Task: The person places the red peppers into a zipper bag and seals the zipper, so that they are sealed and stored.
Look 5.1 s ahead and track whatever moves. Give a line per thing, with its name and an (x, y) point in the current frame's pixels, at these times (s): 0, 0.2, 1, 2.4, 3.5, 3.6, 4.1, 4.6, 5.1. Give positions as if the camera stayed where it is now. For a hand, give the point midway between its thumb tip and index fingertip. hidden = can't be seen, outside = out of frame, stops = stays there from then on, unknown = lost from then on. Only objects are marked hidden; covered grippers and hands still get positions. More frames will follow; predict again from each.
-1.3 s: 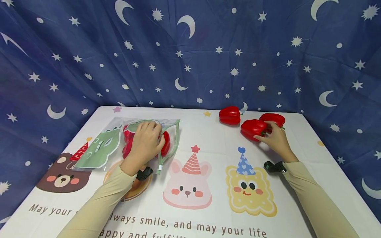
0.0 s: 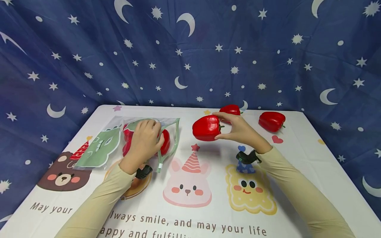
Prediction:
red bell pepper: (207, 128) (195, 132) (176, 140) (165, 145) (160, 139) stops
right hand: (214, 126) (202, 129) (181, 137) (170, 141) (170, 141) (169, 141) (172, 139) (199, 127) (243, 115)

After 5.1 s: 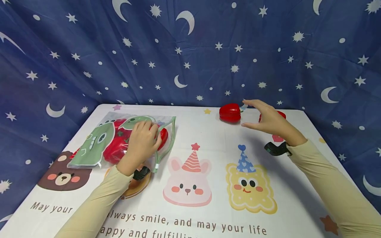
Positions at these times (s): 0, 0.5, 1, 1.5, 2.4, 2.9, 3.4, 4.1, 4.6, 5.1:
red bell pepper: (273, 118) (273, 118) (273, 118) (272, 120) (255, 113) (216, 118) (182, 131) (176, 130) (169, 133) (163, 138)
right hand: (243, 115) (267, 112) (276, 114) (278, 118) (259, 112) (220, 116) (187, 128) (181, 128) (175, 131) (168, 135)

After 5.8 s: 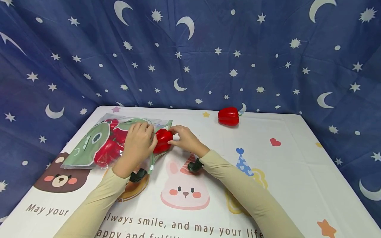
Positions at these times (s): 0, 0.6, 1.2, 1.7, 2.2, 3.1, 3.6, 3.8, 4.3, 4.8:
right hand: (168, 136) (168, 142) (165, 138) (170, 145) (162, 146) (200, 122) (228, 110) (231, 111) (232, 115) (233, 115)

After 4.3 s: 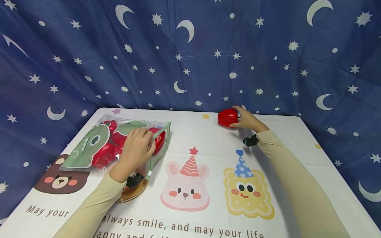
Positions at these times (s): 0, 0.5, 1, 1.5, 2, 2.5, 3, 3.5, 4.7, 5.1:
red bell pepper: (228, 118) (229, 118) (226, 118) (211, 118) (188, 129) (178, 134) (175, 134) (168, 138) (163, 140) (161, 143)
right hand: (231, 116) (233, 116) (230, 117) (215, 118) (192, 128) (182, 133) (179, 134) (173, 137) (167, 138) (167, 138)

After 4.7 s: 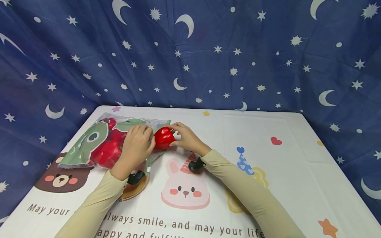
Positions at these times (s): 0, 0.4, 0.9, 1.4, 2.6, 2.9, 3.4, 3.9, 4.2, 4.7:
red bell pepper: (163, 138) (161, 141) (159, 141) (156, 138) (149, 135) stops
left hand: (151, 137) (151, 137) (152, 136) (152, 138) (156, 150) (158, 154) (160, 161) (157, 165) (152, 161) (151, 154)
right hand: (167, 136) (167, 137) (168, 141) (163, 144) (167, 138) (164, 143) (163, 148) (166, 147) (166, 147) (164, 143)

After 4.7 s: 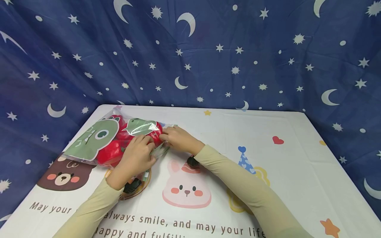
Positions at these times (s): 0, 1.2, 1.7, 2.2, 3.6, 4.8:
red bell pepper: (152, 134) (165, 131) stops
clear zipper bag with green monster print: (118, 138) (130, 137) (130, 136) (130, 136) (133, 139) (134, 141)
left hand: (152, 153) (168, 164) (164, 163) (162, 161) (167, 159) (170, 167)
right hand: (165, 142) (179, 134) (170, 155) (164, 160) (176, 145) (181, 126)

